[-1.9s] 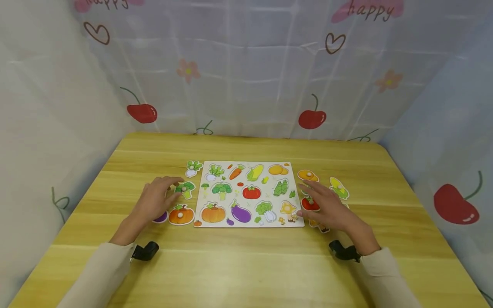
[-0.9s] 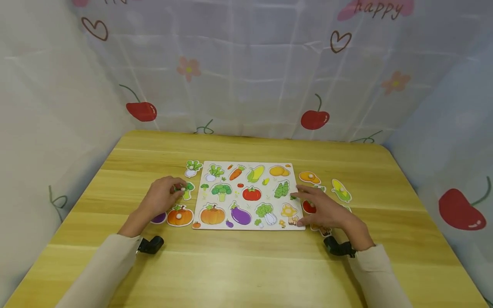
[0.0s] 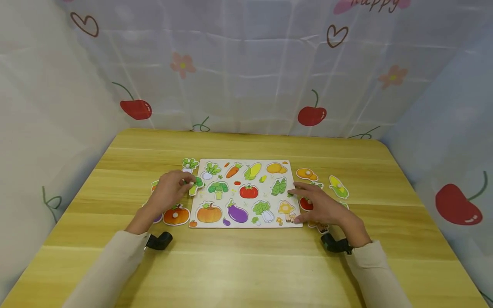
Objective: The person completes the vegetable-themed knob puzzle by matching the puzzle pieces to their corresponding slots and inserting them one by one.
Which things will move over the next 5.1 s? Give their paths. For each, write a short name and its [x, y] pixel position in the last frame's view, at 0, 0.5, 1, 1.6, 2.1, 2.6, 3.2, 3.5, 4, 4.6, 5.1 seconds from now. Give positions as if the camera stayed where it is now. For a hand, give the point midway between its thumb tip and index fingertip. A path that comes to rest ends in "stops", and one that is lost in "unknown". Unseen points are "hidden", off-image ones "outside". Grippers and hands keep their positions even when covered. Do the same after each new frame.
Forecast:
green broccoli puzzle piece: [194, 185] [210, 188] [218, 190] stops
white radish puzzle piece with green leaves: [190, 165] [190, 165] [190, 165] [190, 165] [190, 165] [190, 165] [190, 165] [191, 166] [191, 167] [196, 166] [207, 169]
left hand: [197, 184] [213, 186] [220, 190] [222, 190] [217, 185] [203, 171] [193, 165] [190, 167] [191, 167] [195, 165] [206, 167]

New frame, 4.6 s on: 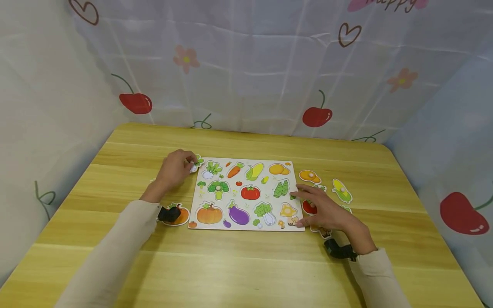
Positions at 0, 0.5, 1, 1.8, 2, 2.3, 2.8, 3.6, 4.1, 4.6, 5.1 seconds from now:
white radish puzzle piece with green leaves: [196, 164] [208, 168] stops
orange carrot puzzle piece: [154, 190] [154, 190] [154, 190] [154, 190] [154, 190] [154, 190] [154, 190] [154, 190] [156, 189] [169, 182] [200, 174]
left hand: [196, 164] [207, 166] [213, 170] [214, 169] [209, 166] [195, 167] [168, 177] [156, 192] [158, 191] [171, 184] [201, 173]

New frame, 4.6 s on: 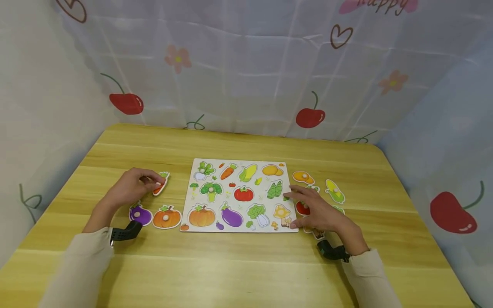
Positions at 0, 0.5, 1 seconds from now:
orange carrot puzzle piece: [160, 184] [192, 176] [212, 172]
left hand: [162, 186] [194, 175] [217, 173]

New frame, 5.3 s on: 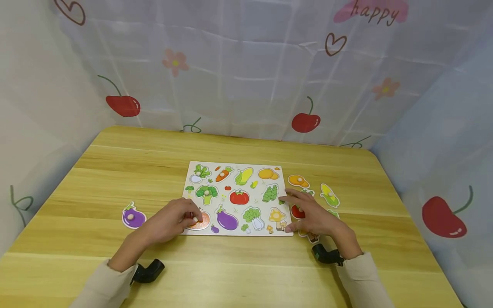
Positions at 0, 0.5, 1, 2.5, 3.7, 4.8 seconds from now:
left hand: [201, 222] [200, 222] [200, 221] [153, 209] [131, 218] [137, 218]

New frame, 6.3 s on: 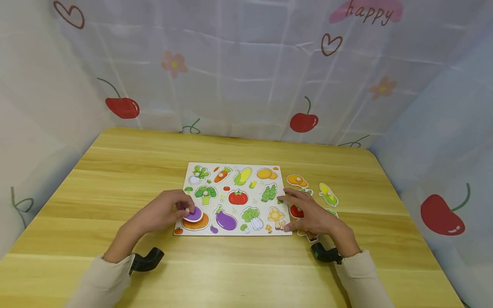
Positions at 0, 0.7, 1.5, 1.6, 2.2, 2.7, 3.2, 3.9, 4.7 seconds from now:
purple eggplant puzzle piece: [191, 212] [219, 216] [226, 222] stops
left hand: [193, 214] [219, 217] [227, 224] [227, 224] [218, 202] [198, 196] [192, 203] unknown

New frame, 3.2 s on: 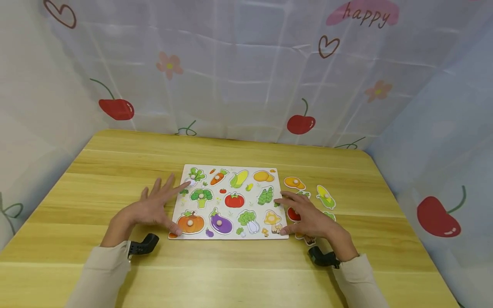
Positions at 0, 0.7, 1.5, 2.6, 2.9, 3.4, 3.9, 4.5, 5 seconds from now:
yellow-orange potato puzzle piece: [294, 183] [294, 183] [294, 183] [292, 182] [292, 181] [283, 178] [267, 177] [262, 177] [262, 177]
right hand: [279, 217] [279, 216] [297, 183] [294, 183] [294, 182] [286, 179] [270, 177] [264, 178] [264, 176]

